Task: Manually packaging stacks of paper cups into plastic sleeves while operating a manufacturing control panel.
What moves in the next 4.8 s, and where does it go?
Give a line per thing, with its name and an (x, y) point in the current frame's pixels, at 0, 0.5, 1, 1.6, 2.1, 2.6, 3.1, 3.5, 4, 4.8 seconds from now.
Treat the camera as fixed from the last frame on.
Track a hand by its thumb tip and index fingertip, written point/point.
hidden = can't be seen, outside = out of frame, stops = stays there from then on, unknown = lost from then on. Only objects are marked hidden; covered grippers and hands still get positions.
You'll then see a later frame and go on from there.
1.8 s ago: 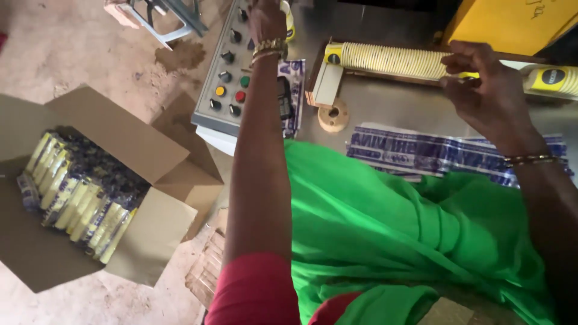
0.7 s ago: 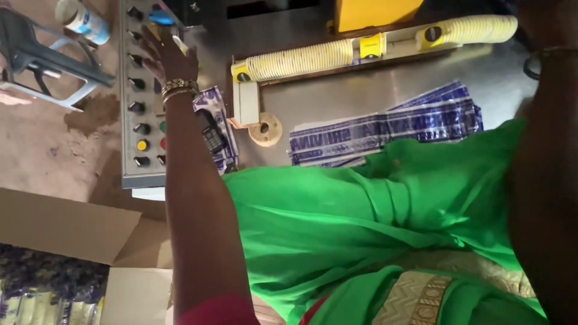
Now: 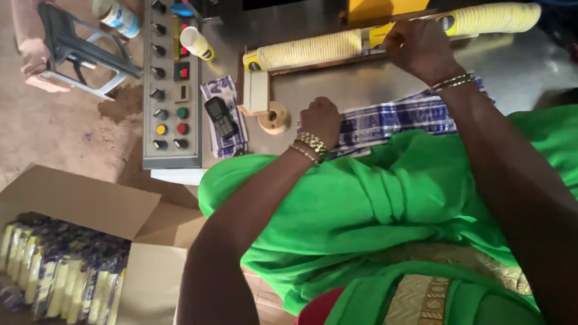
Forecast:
clear plastic sleeve with blue print: (397, 119) (397, 119) (383, 120) (345, 120) (338, 109) (356, 96) (367, 82) (369, 80) (357, 76) (342, 94)
left hand: (333, 123)/(328, 114) (325, 112)/(322, 103) (317, 106)/(316, 102) (321, 93)/(321, 92) (311, 79)/(310, 82) (329, 69)/(324, 70) (344, 69)/(333, 83) (347, 66)/(333, 82) (344, 69)/(327, 83) (330, 67)/(322, 66)
right hand: (389, 41)/(392, 41) (354, 114)/(351, 93) (343, 119)/(341, 98) (334, 109)/(331, 93) (337, 91)/(343, 93) (347, 67)/(345, 67) (356, 49)/(353, 50) (354, 52)/(353, 49) (351, 36)/(360, 34) (329, 68)/(339, 65)

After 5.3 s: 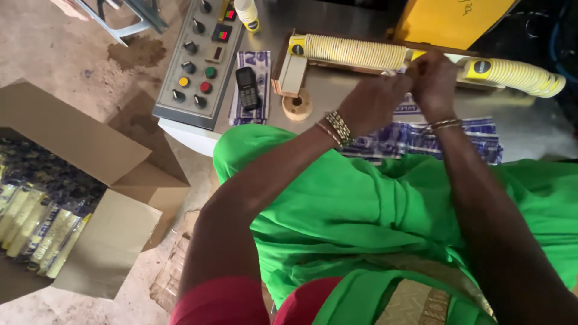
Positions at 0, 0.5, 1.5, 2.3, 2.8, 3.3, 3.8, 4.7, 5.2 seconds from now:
long stack of yellow paper cups: (348, 51) (348, 51) (348, 51) (330, 45) (386, 119) (457, 211) (434, 203) (429, 186) (377, 160)
clear plastic sleeve with blue print: (405, 107) (385, 100) (360, 77) (296, 88) (336, 59) (425, 107) (447, 97) (431, 184) (390, 158)
left hand: (394, 100)/(402, 86) (383, 75)/(387, 70) (357, 38)/(360, 41) (281, 34)/(279, 27) (348, 18)/(347, 13) (417, 77)/(416, 74) (431, 110)/(455, 76) (432, 200)/(449, 171) (478, 213)/(522, 162)
right hand: (410, 66)/(416, 66) (384, 82)/(399, 72) (366, 115)/(369, 83) (354, 68)/(368, 33) (393, 136)/(397, 128) (491, 122)/(469, 107) (462, 130)/(459, 132) (475, 256)/(480, 217) (463, 192)/(468, 183)

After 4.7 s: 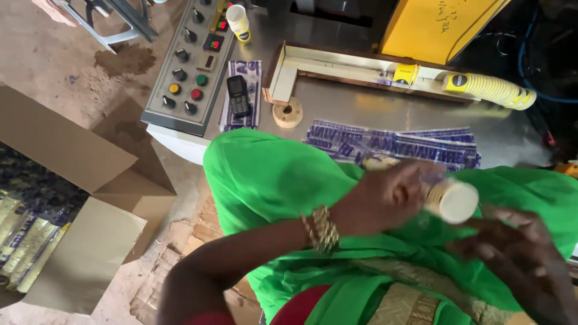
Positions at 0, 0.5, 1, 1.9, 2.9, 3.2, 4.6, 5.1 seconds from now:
long stack of yellow paper cups: (424, 187) (376, 163) (473, 98) (479, 37) (397, 73) (410, 69) (448, 153) (220, 90)
clear plastic sleeve with blue print: (424, 187) (386, 162) (468, 107) (441, 67) (397, 72) (407, 80) (453, 151) (220, 90)
left hand: (428, 200)/(442, 173) (474, 206)/(510, 158) (452, 147)/(461, 126) (418, 85)/(421, 55) (399, 85)/(402, 59) (408, 95)/(399, 70) (455, 198)/(477, 100) (231, 134)/(239, 126)
right hand: (467, 257)/(469, 220) (452, 197)/(456, 188) (519, 119)/(494, 111) (463, 120)/(455, 129) (413, 77)/(424, 81) (402, 100)/(415, 87) unknown

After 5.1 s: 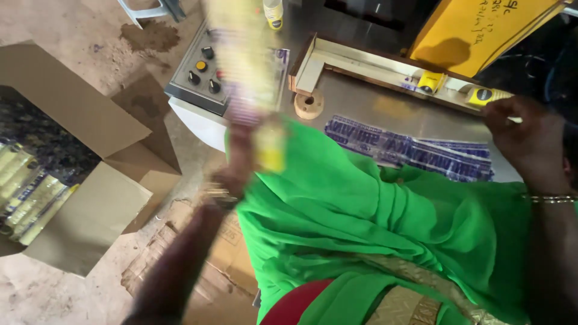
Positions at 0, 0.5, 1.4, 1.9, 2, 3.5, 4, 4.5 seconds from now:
medium stack of yellow paper cups: (492, 97) (492, 97) (483, 99) (448, 77) (444, 76) (357, 56) stops
yellow paper cup: (431, 82) (431, 82) (431, 82) (396, 71) (396, 72) (331, 47) stops
left hand: (250, 122)/(259, 116) (164, 75)/(188, 58) (382, 139)/(374, 134) (374, 138)/(372, 131) (374, 138)/(373, 133) (386, 151)/(376, 146) (381, 157)/(375, 152) (384, 146)/(382, 141)
right hand: (490, 110)/(499, 110) (437, 148)/(439, 144) (525, 113)/(521, 112) (498, 81)/(492, 77) (488, 81)/(486, 77) unknown

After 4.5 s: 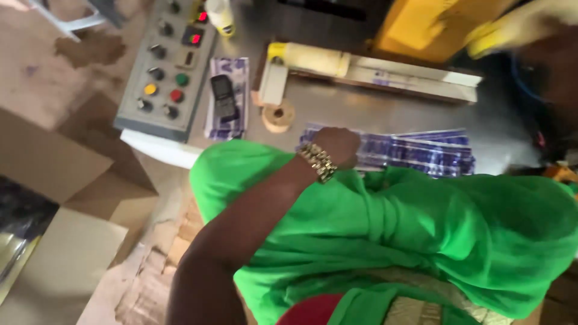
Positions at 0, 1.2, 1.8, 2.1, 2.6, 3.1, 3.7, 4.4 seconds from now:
long stack of yellow paper cups: (524, 23) (384, 76) (382, 74) (380, 77) (370, 79) (369, 77) (411, 92) (411, 92)
yellow paper cup: hidden hidden hidden hidden hidden (328, 66) (340, 70) (336, 65)
left hand: (350, 157)/(347, 150) (348, 160)/(346, 153) (348, 157)/(346, 153) (348, 155)/(345, 151) (346, 151)/(345, 149) (348, 153)/(345, 149) (350, 155)/(346, 149) (349, 141)/(346, 134)
right hand: outside/(565, 26) (423, 80)/(422, 83) (420, 86)/(426, 84) (423, 78)/(429, 79) (327, 77)/(331, 57) (335, 77)/(327, 61) (332, 65)/(333, 59) (346, 55)/(347, 53)

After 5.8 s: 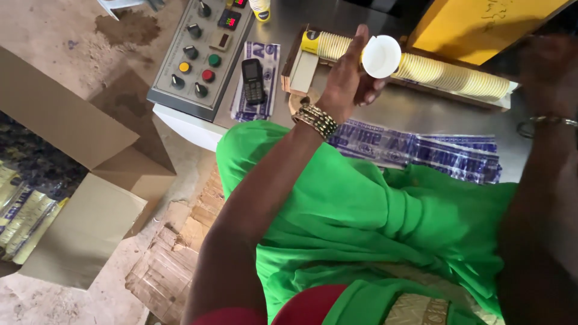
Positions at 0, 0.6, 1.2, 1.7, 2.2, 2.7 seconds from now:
long stack of yellow paper cups: (452, 77) (418, 67) (426, 66) (434, 60) (519, 68) (519, 68)
yellow paper cup: (380, 57) (336, 24) (349, 32) (378, 52) (386, 68) (411, 74)
left hand: (357, 29)/(382, 67) (303, 7)/(340, 31) (335, 13)/(352, 36) (373, 37)/(369, 44) (381, 58)/(381, 57) (391, 62)/(398, 70)
right hand: (523, 61)/(526, 58) (464, 90)/(469, 79) (456, 76)/(464, 61) (417, 77)/(425, 64) (423, 62)/(422, 39) (393, 99)/(421, 58)

